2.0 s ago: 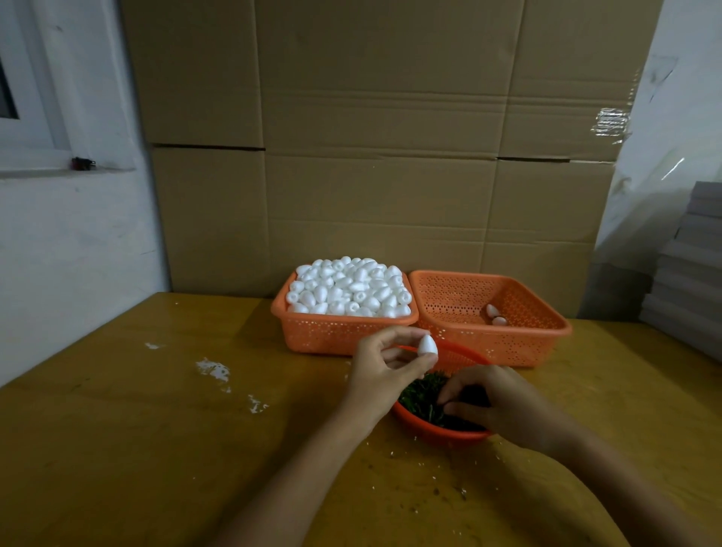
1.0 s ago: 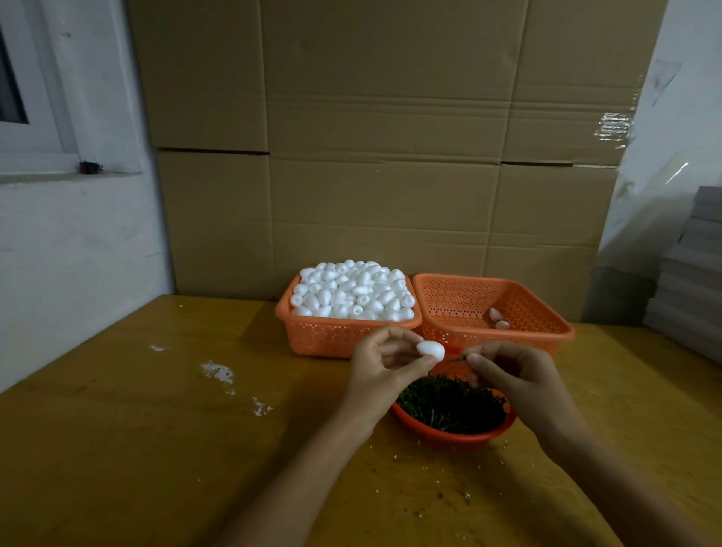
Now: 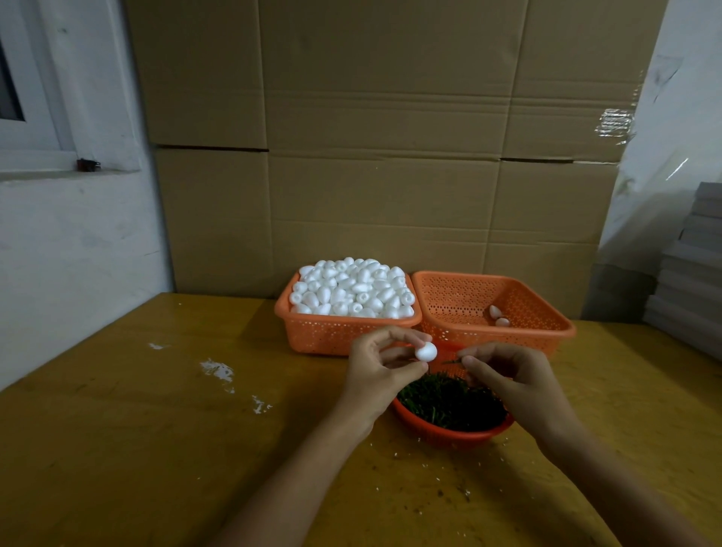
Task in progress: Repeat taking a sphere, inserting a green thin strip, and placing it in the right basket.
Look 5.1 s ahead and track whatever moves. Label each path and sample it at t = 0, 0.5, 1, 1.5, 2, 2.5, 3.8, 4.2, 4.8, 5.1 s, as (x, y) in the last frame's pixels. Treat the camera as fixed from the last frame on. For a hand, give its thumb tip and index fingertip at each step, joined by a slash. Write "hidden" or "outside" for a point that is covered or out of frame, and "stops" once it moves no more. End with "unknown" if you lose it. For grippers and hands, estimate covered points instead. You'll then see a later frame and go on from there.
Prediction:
left hand: (427, 365)/(422, 348) (429, 367)/(412, 339) (431, 367)/(420, 340) (438, 354)/(428, 339) (426, 346)/(424, 325) (422, 348)/(416, 331) (423, 368)/(420, 338) (430, 351)/(422, 333) stops
right hand: (472, 363)/(462, 362) (470, 365)/(460, 362) (469, 365)/(460, 362) (468, 366)/(459, 363) (468, 365)/(458, 364) (463, 368)/(459, 366) stops

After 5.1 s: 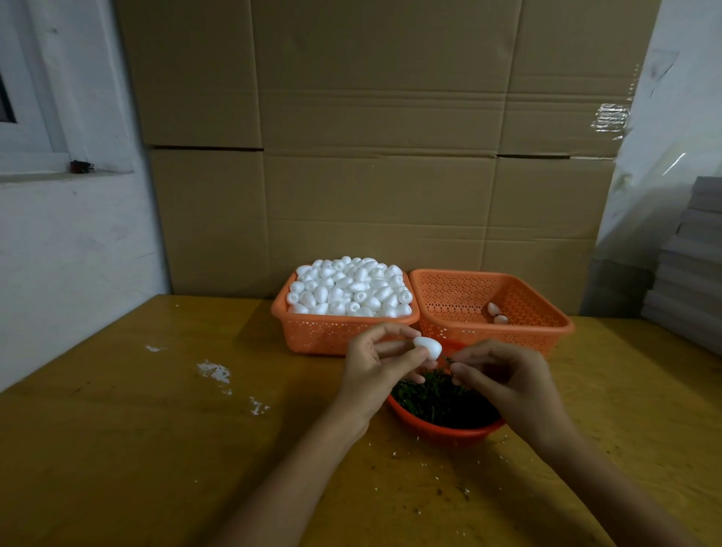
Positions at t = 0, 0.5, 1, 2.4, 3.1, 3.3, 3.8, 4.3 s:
white foam egg-shaped sphere: (428, 348) (438, 358) (442, 356) (445, 360) (444, 356) (439, 352) stops
left hand: (425, 348)/(418, 335) (441, 356)/(429, 343) (439, 351)/(439, 332) (448, 359)/(437, 346) (446, 352)/(435, 334) (438, 346)/(434, 331) (428, 347)/(428, 332) (432, 344)/(429, 317)
right hand: (460, 372)/(454, 363) (454, 377)/(462, 356) (445, 382)/(458, 354) (441, 383)/(463, 362) (438, 383)/(458, 357) (438, 381)/(460, 358) (443, 374)/(458, 366) (449, 371)/(458, 358)

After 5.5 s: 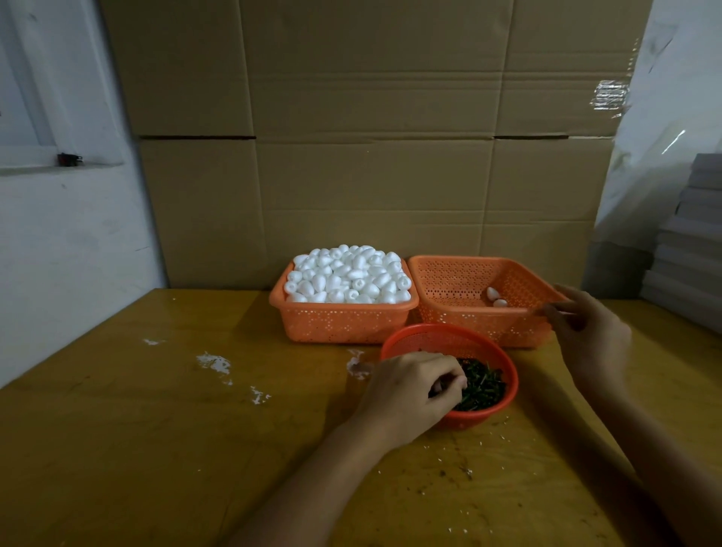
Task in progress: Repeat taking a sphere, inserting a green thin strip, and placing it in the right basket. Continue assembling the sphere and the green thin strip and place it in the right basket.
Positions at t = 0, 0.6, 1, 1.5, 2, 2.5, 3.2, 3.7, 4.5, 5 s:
white foam egg-shaped sphere: hidden hidden hidden hidden (421, 343) (420, 351) (427, 360) (430, 366) (436, 370) (438, 368)
left hand: (459, 375)/(461, 383) (437, 352)/(435, 363) (337, 279)/(337, 257) (321, 279)/(324, 258) (426, 353)/(427, 323) (421, 364)/(426, 342) (430, 373)/(420, 347) (429, 374)/(430, 356) (435, 379)/(443, 361) (436, 380)/(446, 357)
right hand: (549, 312)/(558, 287) (450, 359)/(449, 381) (443, 362)/(445, 387) (443, 360)/(445, 386) (443, 361)/(446, 388) (449, 361)/(444, 386) (444, 362)/(448, 388) (445, 363)/(447, 388) (444, 362)/(458, 393) (445, 363)/(453, 390)

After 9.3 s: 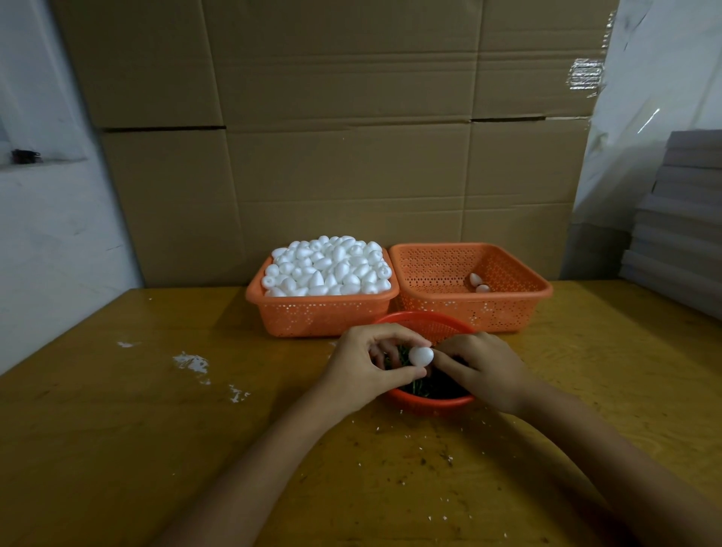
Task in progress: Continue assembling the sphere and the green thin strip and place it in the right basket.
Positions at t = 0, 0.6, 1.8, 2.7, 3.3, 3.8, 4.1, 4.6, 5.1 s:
white foam egg-shaped sphere: (421, 356) (419, 351) (416, 354) (410, 338) (403, 332) (406, 334) (410, 339) (413, 344) (420, 345)
left hand: (424, 367)/(426, 342) (423, 361)/(422, 336) (419, 364)/(415, 344) (413, 348)/(409, 328) (405, 334)/(405, 316) (408, 340)/(408, 322) (412, 347)/(415, 326) (415, 352)/(419, 330) (423, 357)/(419, 331)
right hand: (424, 351)/(427, 378) (425, 351)/(437, 379) (430, 371)/(424, 372) (438, 346)/(434, 342) (442, 334)/(437, 330) (438, 345)/(436, 339) (437, 346)/(437, 339) (438, 351)/(442, 343) (431, 363)/(434, 346)

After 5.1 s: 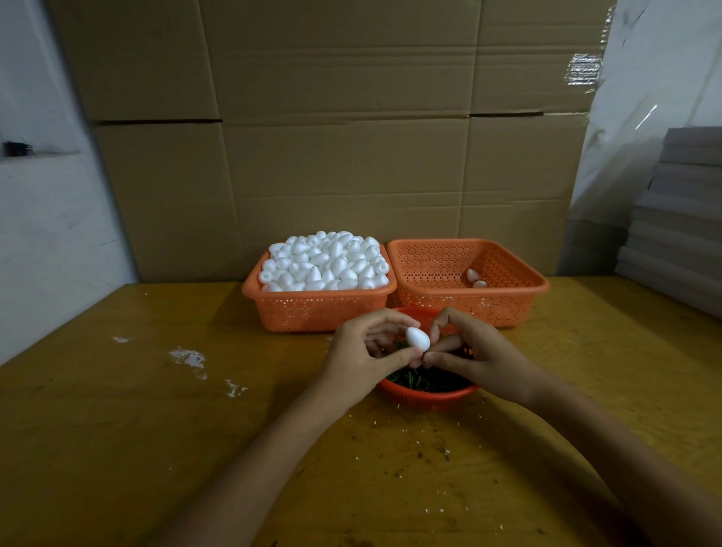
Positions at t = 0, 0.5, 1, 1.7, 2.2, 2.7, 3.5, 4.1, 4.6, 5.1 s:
left hand: (420, 351)/(417, 326) (420, 352)/(422, 327) (416, 355)/(423, 334) (418, 358)/(431, 336) (422, 355)/(435, 332) (421, 357)/(432, 332) (422, 356)/(430, 329) (422, 353)/(430, 328) (423, 351)/(429, 327) (416, 347)/(419, 325)
right hand: (428, 357)/(431, 340) (427, 358)/(431, 337) (432, 357)/(429, 334) (434, 356)/(426, 330) (433, 359)/(423, 332) stops

